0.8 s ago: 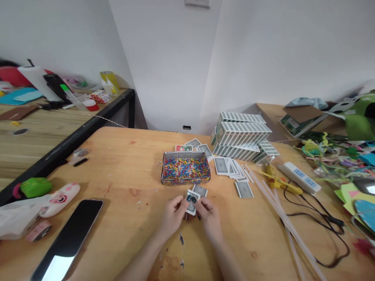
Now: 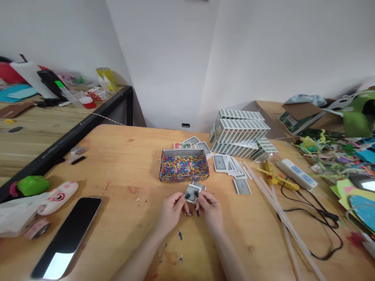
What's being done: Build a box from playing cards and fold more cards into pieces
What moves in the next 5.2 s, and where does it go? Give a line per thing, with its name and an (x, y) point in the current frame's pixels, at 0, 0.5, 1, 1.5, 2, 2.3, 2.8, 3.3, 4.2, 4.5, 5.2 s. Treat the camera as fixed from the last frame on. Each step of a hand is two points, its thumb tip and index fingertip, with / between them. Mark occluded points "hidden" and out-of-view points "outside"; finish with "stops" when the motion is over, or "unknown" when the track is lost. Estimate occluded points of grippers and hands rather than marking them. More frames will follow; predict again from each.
folded playing card with grey patterned back: (192, 194) (188, 198) (189, 199) (189, 201) (189, 202) (189, 204) (190, 200) (188, 199) (188, 200) stops
left hand: (187, 196)/(189, 203) (181, 195)/(186, 184) (183, 192)/(190, 194) (187, 198)/(190, 193) (186, 195)/(187, 195) (186, 197)/(187, 200) (188, 200)/(188, 198) (185, 198)/(187, 197) (185, 197)/(187, 197) (183, 194)/(182, 200) (183, 194)/(182, 202)
right hand: (197, 194)/(195, 198) (194, 196)/(197, 192) (194, 196)/(195, 192) (194, 197)/(194, 194) (193, 199)/(193, 198) (192, 198)/(192, 197) (194, 197)/(195, 196) (192, 198)/(192, 197) (193, 199)/(194, 197) (190, 200)/(192, 199) (190, 202)/(193, 201)

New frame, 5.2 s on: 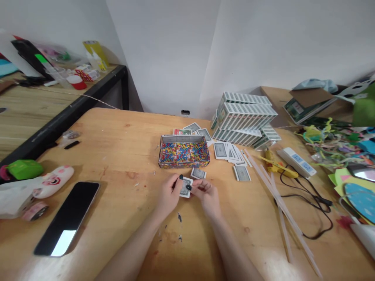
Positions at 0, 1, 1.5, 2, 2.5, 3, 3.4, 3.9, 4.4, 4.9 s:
folded playing card with grey patterned back: (186, 187) (190, 189) (187, 180) (188, 187) (192, 187) (187, 188) (189, 189) stops
left hand: (182, 180)/(181, 188) (188, 183)/(191, 184) (184, 180)/(185, 182) (185, 183)/(187, 186) (190, 181)/(190, 187) (184, 180)/(187, 184) (186, 181)/(189, 186) (186, 182)/(188, 188) (188, 183)/(189, 189) (187, 184)/(187, 193)
right hand: (190, 188)/(192, 186) (194, 181)/(192, 184) (194, 182)/(193, 182) (192, 184)/(191, 185) (195, 182)/(192, 181) (190, 183)/(188, 185) (192, 184)/(189, 183) stops

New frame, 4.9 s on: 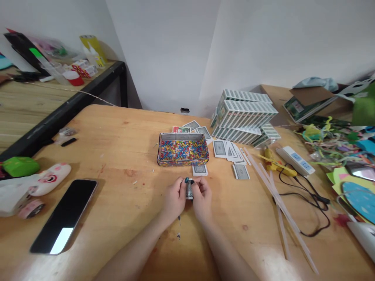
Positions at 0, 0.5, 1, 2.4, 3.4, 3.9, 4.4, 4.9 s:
folded playing card with grey patterned back: (189, 189) (183, 183) (172, 179) (200, 171) stops
eight of spades playing card: (219, 148) (219, 148) (219, 148) (219, 148) (219, 148) (219, 149) (219, 156) (186, 171)
left hand: (186, 182)/(186, 191) (178, 179)/(180, 188) (167, 175)/(169, 182) (175, 173)/(171, 183) (175, 172)/(171, 182) (176, 174)/(172, 183) (179, 175)/(174, 185) (181, 179)/(181, 171)
right hand: (192, 182)/(192, 185) (188, 188)/(188, 192) (185, 193)/(185, 196) (207, 172)/(209, 179) (225, 166)/(237, 160) (217, 157)/(232, 149) (222, 163)/(233, 154) (207, 173)/(198, 171)

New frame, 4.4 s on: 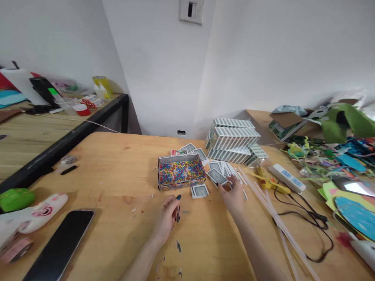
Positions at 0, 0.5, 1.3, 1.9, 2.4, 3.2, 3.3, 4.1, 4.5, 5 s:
eight of spades playing card: (216, 177) (187, 195) (186, 202) (184, 206) (184, 205) (187, 210) (188, 210) (185, 206) stops
left hand: (180, 199)/(175, 211) (182, 203)/(182, 195) (180, 209)/(174, 189) (190, 220)/(177, 193) (184, 205)/(180, 196) (187, 204)/(186, 208) (187, 204)/(187, 207) (184, 205)/(182, 197) stops
right hand: (220, 184)/(230, 175) (206, 196)/(198, 195) (189, 207)/(191, 214) (192, 203)/(194, 220) (190, 210)/(187, 197) (192, 204)/(191, 208) (192, 204)/(191, 207) (191, 206)/(191, 200) stops

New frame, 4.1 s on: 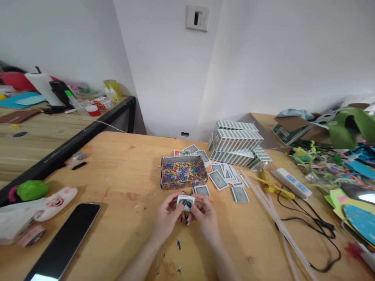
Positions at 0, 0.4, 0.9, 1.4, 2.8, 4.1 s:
left hand: (184, 203)/(183, 196) (185, 203)/(184, 196) (185, 202)/(183, 198) (184, 201)/(185, 198) (185, 204)/(185, 200) (184, 206)/(186, 209)
right hand: (191, 204)/(192, 199) (192, 203)/(192, 199) (191, 203)/(192, 200) (192, 201)/(192, 203) (195, 200)/(194, 196) (193, 202)/(192, 208)

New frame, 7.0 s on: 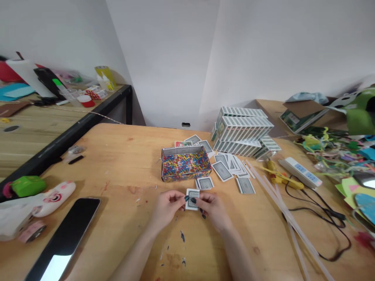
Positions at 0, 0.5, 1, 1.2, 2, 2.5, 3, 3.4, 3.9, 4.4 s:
left hand: (187, 199)/(187, 201) (188, 199)/(188, 202) (189, 200)/(188, 202) (189, 201)/(189, 203) (188, 203)/(192, 204) (192, 213)/(193, 193) (190, 211)/(194, 192) (192, 213)/(195, 191) (188, 197)/(185, 207) (186, 197)/(186, 204)

